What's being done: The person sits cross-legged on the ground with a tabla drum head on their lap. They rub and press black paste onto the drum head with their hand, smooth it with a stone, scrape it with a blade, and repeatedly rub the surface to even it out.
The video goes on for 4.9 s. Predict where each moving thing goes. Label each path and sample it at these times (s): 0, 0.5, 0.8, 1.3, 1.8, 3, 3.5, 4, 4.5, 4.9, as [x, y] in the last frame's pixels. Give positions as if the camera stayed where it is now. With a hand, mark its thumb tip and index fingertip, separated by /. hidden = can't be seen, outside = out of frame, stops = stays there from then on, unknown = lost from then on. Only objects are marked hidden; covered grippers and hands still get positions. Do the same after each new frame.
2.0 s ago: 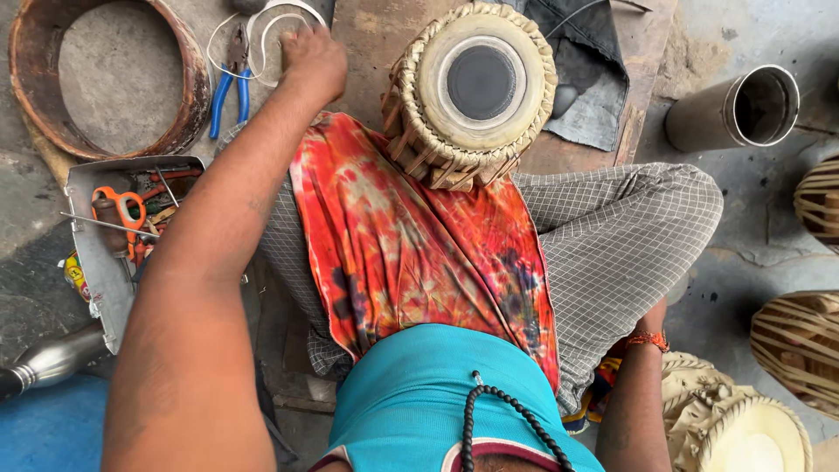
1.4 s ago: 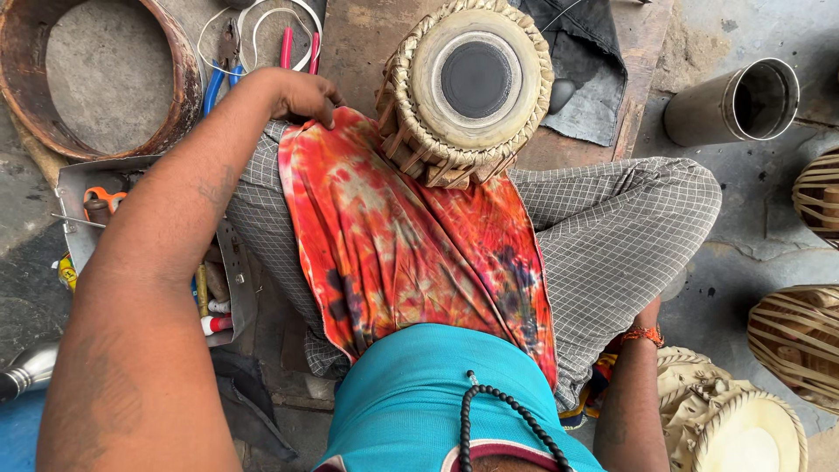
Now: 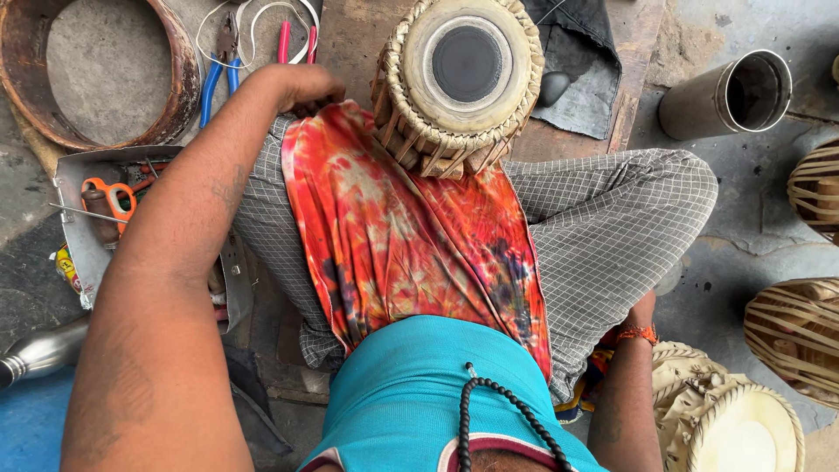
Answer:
smooth black polishing stone: [553, 87] [553, 87] [553, 87] [553, 87] [553, 87] [553, 87] [553, 87] [553, 87] [594, 87] [632, 87]
left hand: [348, 98]/[344, 111] outside [545, 152]/[565, 84] [540, 141]/[552, 48] [528, 81]/outside [538, 159]/[559, 51] [510, 84]/outside [547, 160]/[555, 56] [515, 66]/outside [521, 31]/outside
right hand: [620, 261]/[615, 255] [623, 267]/[619, 267] [614, 271]/[607, 267] [648, 266]/[618, 251] [618, 276]/[618, 274] [681, 50]/[645, 50] [584, 83]/[581, 86] [569, 67]/[564, 71] [539, 102]/[566, 62] [599, 117]/[622, 98]

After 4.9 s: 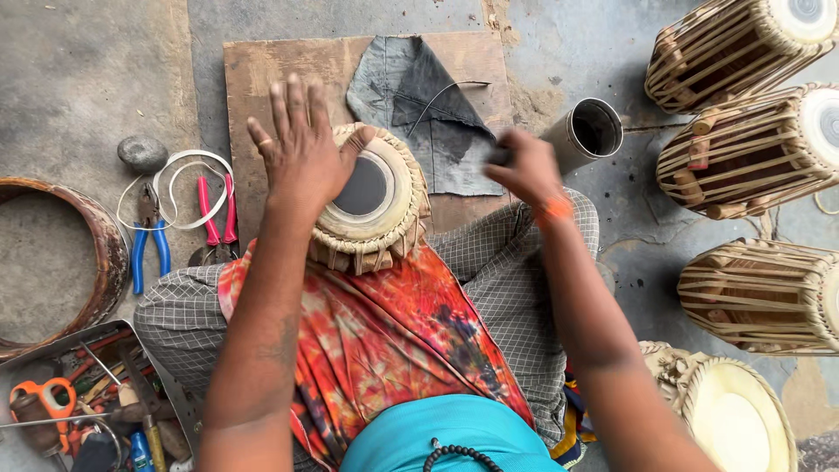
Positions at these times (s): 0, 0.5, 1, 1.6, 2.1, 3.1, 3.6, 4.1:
small tabla drum with black centre: [359, 197] [351, 193] [355, 196] [363, 199] [365, 196] [341, 217] [323, 232] [323, 232]
smooth black polishing stone: [499, 156] [560, 224] [458, 155] [371, 118] hidden hidden hidden hidden
left hand: [395, 143]/[352, 89] [460, 214]/[443, 133] [356, 132]/[333, 96] [304, 153]/[311, 167] [364, 128]/[376, 124] unknown
right hand: [488, 181]/[500, 162] [547, 213]/[567, 229] [487, 77]/[472, 124] [353, 148]/[362, 136] [368, 191]/[361, 172] unknown

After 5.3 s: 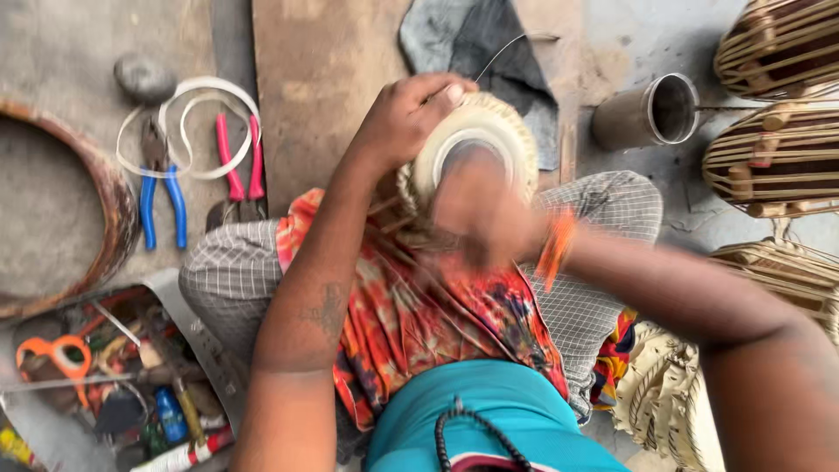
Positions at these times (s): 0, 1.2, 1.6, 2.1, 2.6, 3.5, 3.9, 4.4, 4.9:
small tabla drum with black centre: [459, 168] [465, 166] [451, 178] [465, 161] [470, 152] [466, 164] [459, 175] [468, 165] [460, 174]
left hand: [456, 90]/[465, 89] [441, 78]/[462, 80] [443, 84]/[461, 82] [441, 79]/[453, 87] [430, 80]/[405, 78] [441, 89]/[437, 87] stops
right hand: [444, 206]/[447, 190] [409, 212]/[413, 193] [416, 150]/[426, 133] [422, 189]/[432, 171] [423, 199]/[434, 179] [424, 213]/[446, 190] [445, 156]/[465, 143] [445, 186]/[463, 175] [437, 179]/[457, 168]

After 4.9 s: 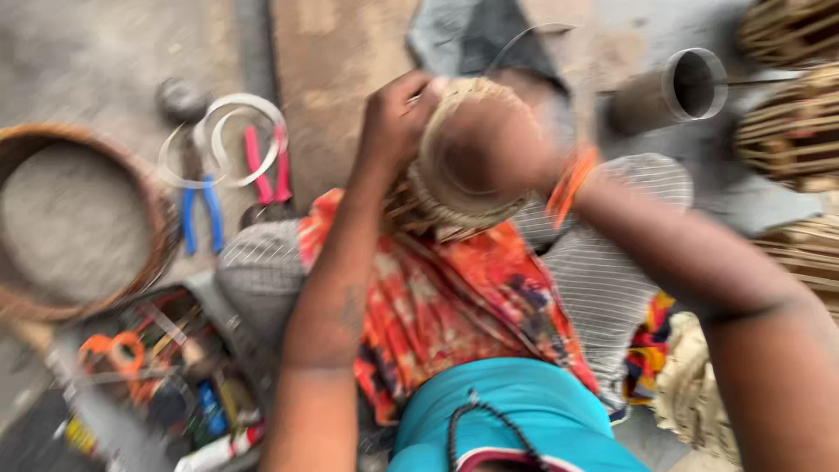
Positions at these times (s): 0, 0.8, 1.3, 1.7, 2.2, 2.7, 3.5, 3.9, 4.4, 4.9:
left hand: [441, 82]/[439, 83] [443, 79]/[434, 86] [439, 79]/[431, 88] [439, 76]/[431, 85] [438, 76]/[430, 87] [435, 75]/[424, 90] [446, 86]/[459, 79] stops
right hand: [445, 168]/[464, 155] [452, 193]/[455, 172] [438, 201]/[459, 180] [453, 145]/[474, 129] [457, 176]/[462, 166] [443, 151]/[450, 141] [440, 150]/[453, 135] [430, 148]/[439, 128] [428, 175]/[432, 153] [431, 214]/[427, 196]

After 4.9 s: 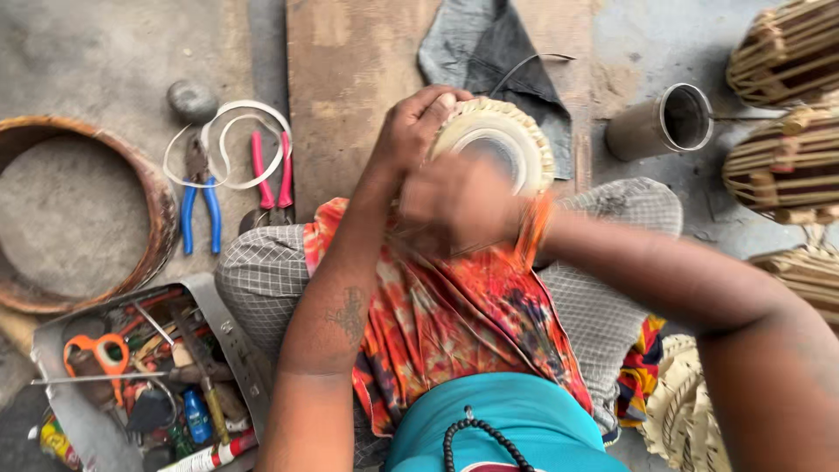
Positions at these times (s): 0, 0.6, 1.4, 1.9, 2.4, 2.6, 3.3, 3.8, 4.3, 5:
small tabla drum with black centre: [480, 168] [473, 172] [470, 177] [476, 171] [477, 167] [464, 180] [477, 172] [467, 174] [475, 167] [470, 167]
left hand: [449, 98]/[463, 101] [446, 97]/[459, 101] [445, 94]/[456, 98] [445, 95]/[452, 101] [444, 96]/[449, 102] [445, 94]/[447, 96] [444, 98]/[447, 102] [445, 92]/[445, 89] [442, 90]/[433, 97] [447, 93]/[461, 93]
right hand: [433, 227]/[430, 209] [461, 143]/[458, 121] [440, 169]/[460, 152] [464, 191]/[484, 170] [447, 200]/[459, 182] [443, 165]/[454, 146] [423, 206]/[444, 196] [460, 172]/[464, 159] [475, 174]/[466, 160] [419, 153]/[441, 136]

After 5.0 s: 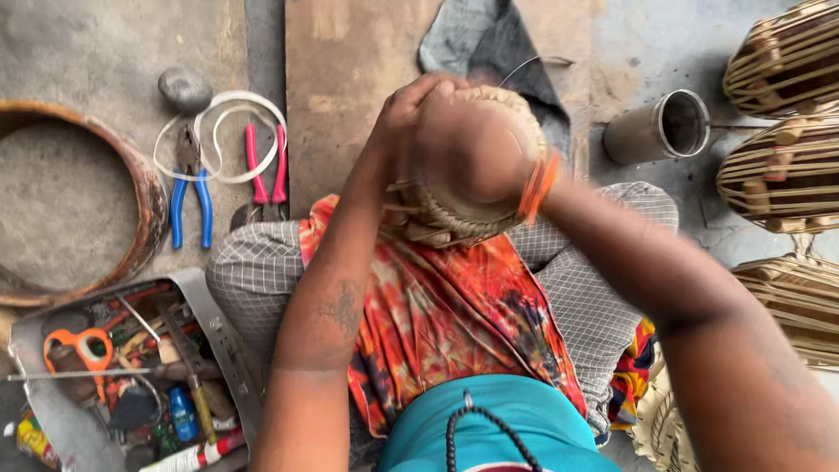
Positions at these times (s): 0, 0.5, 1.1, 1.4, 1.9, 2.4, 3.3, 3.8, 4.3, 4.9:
small tabla drum with black centre: [469, 165] [473, 161] [470, 160] [475, 167] [470, 176] [478, 177] [480, 180] [473, 185] [482, 179] [480, 180]
left hand: [449, 89]/[462, 90] [446, 89]/[461, 90] [438, 84]/[447, 87] [444, 92]/[425, 97] [469, 116]/[473, 91] [468, 121]/[472, 99] [458, 110]/[474, 108] [456, 107]/[471, 107] [461, 117]/[471, 113] [455, 107]/[469, 109]
right hand: [419, 149]/[442, 132] [412, 193]/[428, 173] [438, 199]/[458, 187] [454, 192]/[467, 178] [477, 241]/[479, 224] [458, 227]/[469, 215] [436, 233]/[439, 208] [451, 185]/[458, 160] [432, 242]/[439, 219] [429, 245]/[434, 236]

